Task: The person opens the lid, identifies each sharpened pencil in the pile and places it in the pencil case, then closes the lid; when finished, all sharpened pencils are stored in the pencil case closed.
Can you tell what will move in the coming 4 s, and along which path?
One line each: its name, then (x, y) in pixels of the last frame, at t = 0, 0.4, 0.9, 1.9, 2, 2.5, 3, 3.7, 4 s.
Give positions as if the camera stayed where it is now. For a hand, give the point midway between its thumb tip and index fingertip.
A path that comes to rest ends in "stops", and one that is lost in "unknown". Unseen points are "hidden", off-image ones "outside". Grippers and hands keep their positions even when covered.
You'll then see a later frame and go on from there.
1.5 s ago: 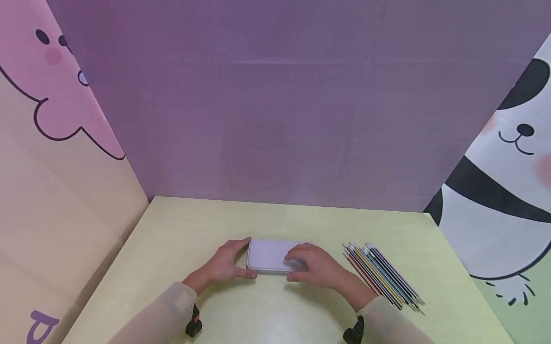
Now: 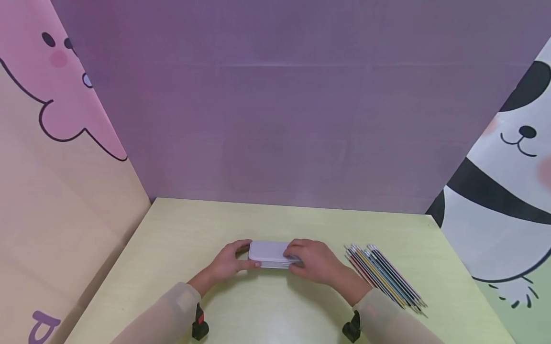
right hand: (298, 258) (299, 256) (300, 253) (301, 251) (305, 251) (326, 250) (330, 240) (329, 222) (329, 220)

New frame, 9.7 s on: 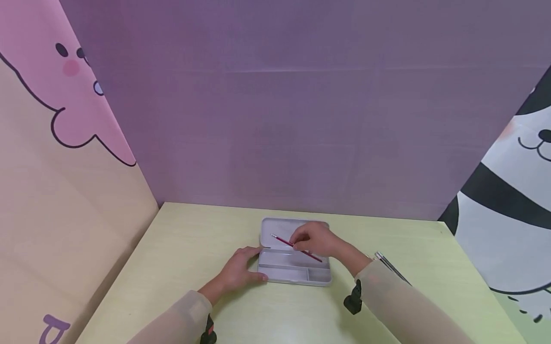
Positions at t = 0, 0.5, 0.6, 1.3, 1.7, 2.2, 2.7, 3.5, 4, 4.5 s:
red pencil: (297, 248) (295, 260) (294, 262) hidden hidden hidden hidden hidden hidden hidden
right hand: (303, 243) (299, 256) (298, 257) (297, 261) (299, 257) (326, 248) (381, 252) (414, 275) (413, 275) (410, 273)

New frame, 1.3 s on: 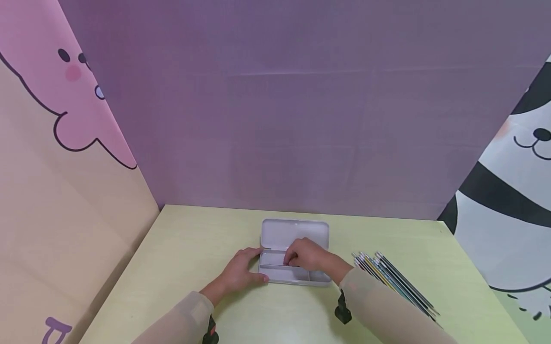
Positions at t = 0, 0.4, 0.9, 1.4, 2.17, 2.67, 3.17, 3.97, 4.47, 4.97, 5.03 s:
dark blue pencil: hidden hidden hidden hidden (406, 281) (406, 281) (405, 276) (387, 253) (334, 236) (299, 240) (298, 242)
right hand: (298, 261) (300, 257) (327, 248) (381, 251) (414, 273) (413, 274) (410, 272) (391, 250) (344, 235) (312, 240) (310, 241)

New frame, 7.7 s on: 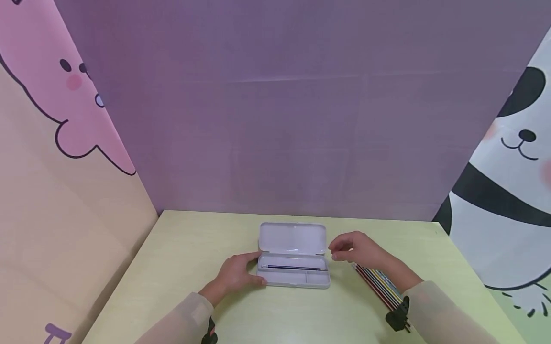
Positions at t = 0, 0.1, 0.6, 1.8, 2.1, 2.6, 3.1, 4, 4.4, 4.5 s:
black pencil: hidden hidden hidden (401, 285) (401, 284) (400, 281) (400, 279) (348, 243) (314, 239) hidden
right hand: (339, 251) (348, 251) (382, 256) (401, 272) (401, 271) (401, 271) (401, 271) (352, 240) (321, 235) unknown

